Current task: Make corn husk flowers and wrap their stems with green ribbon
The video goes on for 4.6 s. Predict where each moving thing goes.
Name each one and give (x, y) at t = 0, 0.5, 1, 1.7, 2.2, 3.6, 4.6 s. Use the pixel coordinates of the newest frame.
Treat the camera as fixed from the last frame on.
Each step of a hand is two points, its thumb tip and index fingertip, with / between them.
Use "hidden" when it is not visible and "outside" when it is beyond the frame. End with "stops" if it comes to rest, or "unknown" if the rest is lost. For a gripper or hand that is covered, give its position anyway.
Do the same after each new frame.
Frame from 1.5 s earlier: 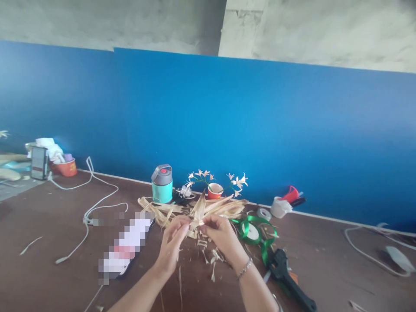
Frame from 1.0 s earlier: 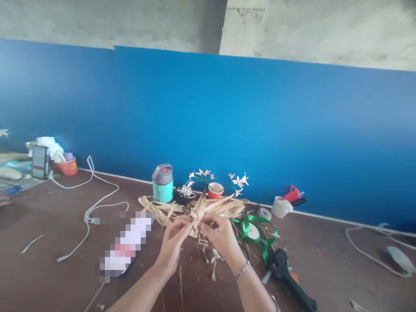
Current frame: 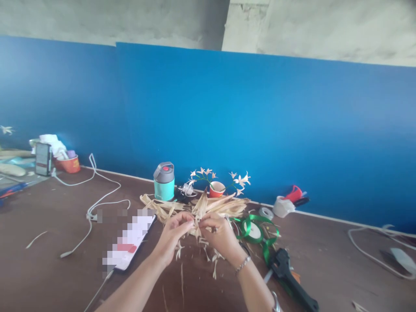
left hand: (193, 221)/(193, 225) (195, 224)/(191, 228) (192, 224)/(190, 227) (194, 222)/(194, 226) (189, 214)/(191, 214) (198, 223)/(199, 231) (195, 224)/(194, 223)
right hand: (203, 229)/(195, 232) (200, 230)/(194, 231) (201, 229)/(197, 233) (206, 226)/(201, 227) (206, 227)/(201, 228) (208, 220)/(205, 222) (197, 222)/(195, 225)

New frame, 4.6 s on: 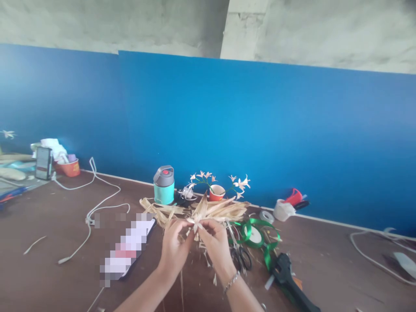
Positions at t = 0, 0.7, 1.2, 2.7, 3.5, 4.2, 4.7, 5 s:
right hand: (197, 226)/(195, 230) (201, 223)/(197, 222) (200, 224)/(201, 229) (201, 230)/(204, 232) (194, 237)/(197, 242) (195, 239)/(198, 243) (194, 238)/(197, 242) (197, 235)/(199, 239)

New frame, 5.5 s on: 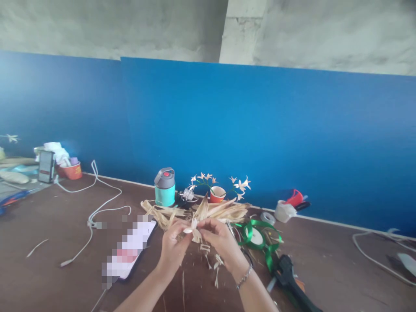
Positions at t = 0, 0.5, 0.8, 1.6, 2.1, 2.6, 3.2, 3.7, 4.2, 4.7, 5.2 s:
right hand: (199, 231)/(198, 228) (197, 234)/(198, 232) (203, 229)/(203, 228) (202, 231)/(203, 233) (200, 237)/(199, 240) (201, 234)/(200, 238) (199, 236)/(200, 239) (199, 239)/(199, 241) (198, 231)/(203, 231) (198, 228)/(200, 229) (195, 229)/(198, 233)

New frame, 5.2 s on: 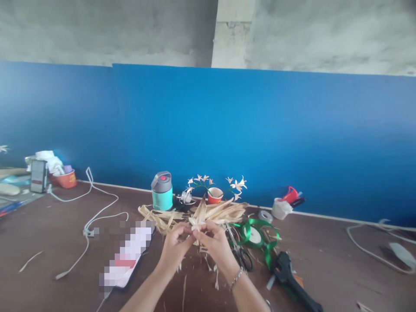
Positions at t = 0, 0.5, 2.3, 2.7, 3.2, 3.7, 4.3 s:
small corn husk flower: (196, 226) (197, 228) (191, 231) (192, 237) (194, 235) (193, 235) (195, 240)
left hand: (197, 233)/(196, 238) (195, 232)/(193, 241) (190, 233)/(189, 235) (195, 240)/(195, 242) (193, 236)/(193, 237) (191, 237)/(192, 236) (193, 242)/(196, 244)

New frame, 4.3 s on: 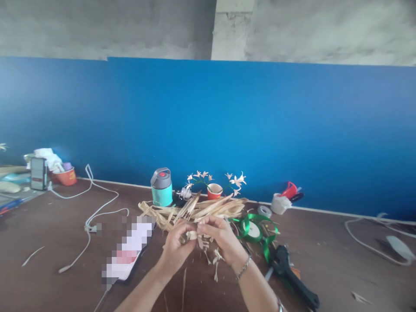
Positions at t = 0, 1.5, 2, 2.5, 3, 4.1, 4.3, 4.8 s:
small corn husk flower: (194, 235) (196, 229) (195, 230) (199, 236) (204, 243) (208, 249) stops
black-handled scissors: (239, 246) (235, 235) (231, 236) (212, 256) (210, 264) (213, 262) stops
left hand: (193, 237)/(195, 239) (193, 232)/(193, 232) (191, 233)/(192, 236) (195, 239)/(195, 242) (198, 243)/(200, 249) (203, 247)/(203, 254) stops
right hand: (199, 225)/(202, 228) (240, 249)/(236, 238) (229, 242)/(232, 226) (199, 267)/(205, 256) (197, 271)/(204, 263) (198, 269)/(206, 262) (199, 267)/(205, 262) (198, 268)/(210, 269)

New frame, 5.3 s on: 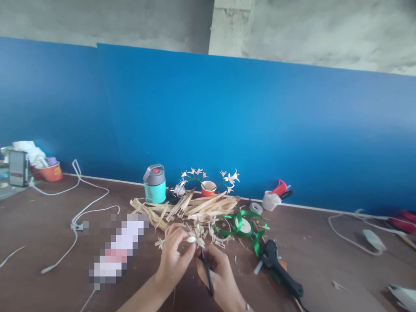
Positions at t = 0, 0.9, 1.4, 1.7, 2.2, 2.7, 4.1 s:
small corn husk flower: (196, 239) (196, 238) (193, 234) (193, 234) (194, 234) (189, 227) (186, 228)
left hand: (192, 239)/(193, 245) (192, 238)/(193, 244) (189, 236)/(190, 239) (190, 237)/(191, 239) (190, 237)/(190, 239) (188, 231)/(186, 231) (186, 231)/(183, 230)

